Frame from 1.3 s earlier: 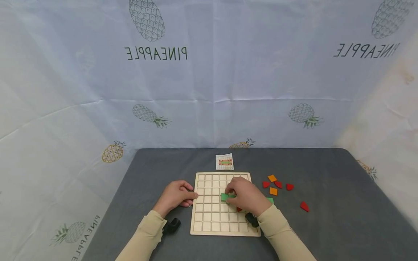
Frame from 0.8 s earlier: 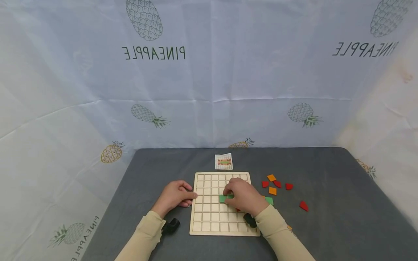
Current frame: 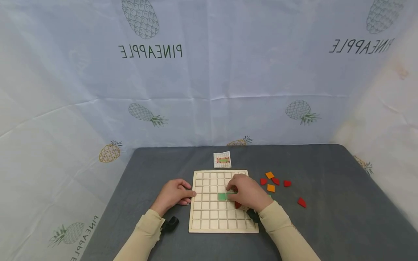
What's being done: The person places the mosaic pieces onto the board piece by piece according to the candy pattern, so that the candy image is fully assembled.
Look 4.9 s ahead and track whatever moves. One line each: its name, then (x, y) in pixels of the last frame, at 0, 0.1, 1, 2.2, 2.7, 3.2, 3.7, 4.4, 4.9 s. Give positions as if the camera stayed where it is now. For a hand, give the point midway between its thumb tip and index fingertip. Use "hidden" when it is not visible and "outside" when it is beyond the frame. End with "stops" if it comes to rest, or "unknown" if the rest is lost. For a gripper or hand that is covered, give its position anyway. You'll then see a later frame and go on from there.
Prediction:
green square tile: hidden hidden (267, 196) (215, 196) stops
right hand: (228, 198) (235, 197) (269, 203) (215, 200) (214, 199) (214, 200) (224, 192) (272, 179) (272, 179)

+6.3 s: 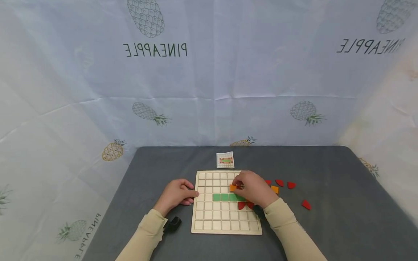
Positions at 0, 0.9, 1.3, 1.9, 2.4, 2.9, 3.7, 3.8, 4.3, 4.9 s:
orange square tile: (288, 228) (288, 228) (288, 228) (289, 228) (283, 219) (248, 203) (233, 206) stops
right hand: (235, 192) (236, 189) (264, 201) (290, 236) (286, 227) (252, 209) (237, 211) (237, 211) (236, 211) (271, 192)

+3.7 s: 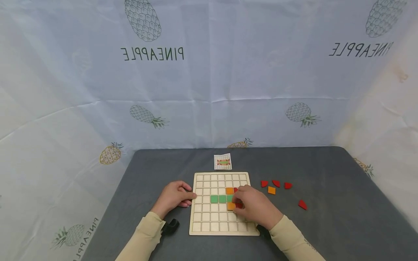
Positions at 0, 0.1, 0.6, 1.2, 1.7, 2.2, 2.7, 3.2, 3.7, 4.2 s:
orange square tile: (272, 191) (272, 191) (272, 191) (272, 191) (272, 190) (271, 189) (262, 188) (232, 185) (223, 189) (222, 191)
right hand: (235, 211) (235, 211) (234, 211) (269, 192) (276, 194) (275, 194) (264, 192) (233, 188) (224, 194) (223, 194)

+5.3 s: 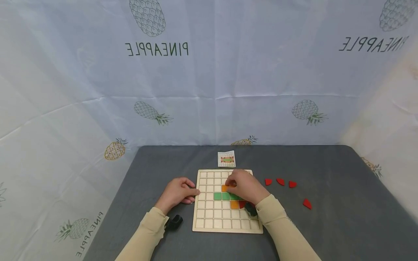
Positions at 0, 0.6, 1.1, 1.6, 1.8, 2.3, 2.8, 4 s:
orange square tile: (271, 215) (271, 215) (272, 215) (267, 208) (257, 204) (228, 203) stops
right hand: (227, 190) (268, 209) (275, 223) (269, 215) (259, 210) (230, 208) stops

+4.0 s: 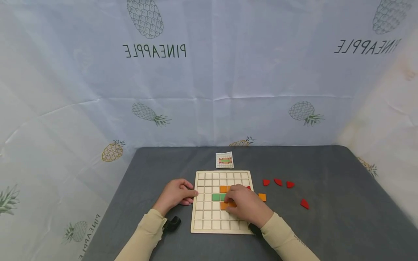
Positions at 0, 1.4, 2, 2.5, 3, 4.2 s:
red quarter-circle tile: (305, 204) hidden (305, 202) (295, 200) (240, 187) (216, 190)
right hand: (226, 210) (271, 206) (308, 211) (295, 206) (241, 191) (217, 193)

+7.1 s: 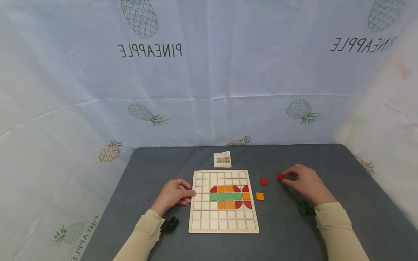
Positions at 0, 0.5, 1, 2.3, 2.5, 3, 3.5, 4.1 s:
red quarter-circle tile: (281, 177) (243, 186) (214, 203) stops
right hand: (284, 183) (245, 191) (215, 207) (216, 208) (216, 208) (216, 208) (223, 203) (292, 189)

